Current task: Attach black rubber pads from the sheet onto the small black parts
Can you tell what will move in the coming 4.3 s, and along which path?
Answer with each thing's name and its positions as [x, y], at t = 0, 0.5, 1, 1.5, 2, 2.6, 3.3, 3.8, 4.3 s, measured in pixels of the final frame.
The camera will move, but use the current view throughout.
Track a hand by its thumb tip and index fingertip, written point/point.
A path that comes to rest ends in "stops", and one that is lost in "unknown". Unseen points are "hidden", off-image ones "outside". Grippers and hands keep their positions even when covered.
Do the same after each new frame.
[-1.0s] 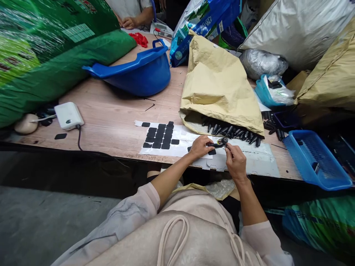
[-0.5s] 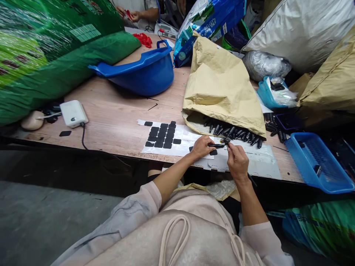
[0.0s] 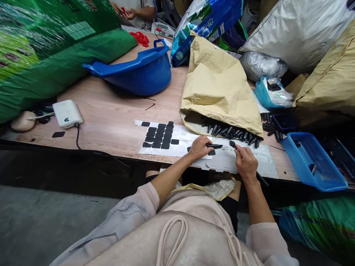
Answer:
small hammer with black handle: [235, 147] [234, 148] [234, 149] [234, 149] [234, 149] [234, 149] [224, 147] [223, 148] [236, 149]
small black plastic part: hidden hidden hidden hidden [204, 122] [214, 144] stops
left hand: [211, 148]/[212, 146] [214, 150]/[214, 148] [199, 179]/[199, 176] [208, 136]/[209, 138] [204, 126]/[203, 125] [211, 147]/[212, 144] stops
right hand: [237, 150]/[235, 144] [236, 151]/[234, 147] [236, 151]/[235, 147] [236, 151]/[234, 147] [236, 151]/[234, 147] [236, 151]/[234, 147] [224, 150]/[221, 144] [226, 150]/[222, 144] [238, 151]/[236, 147]

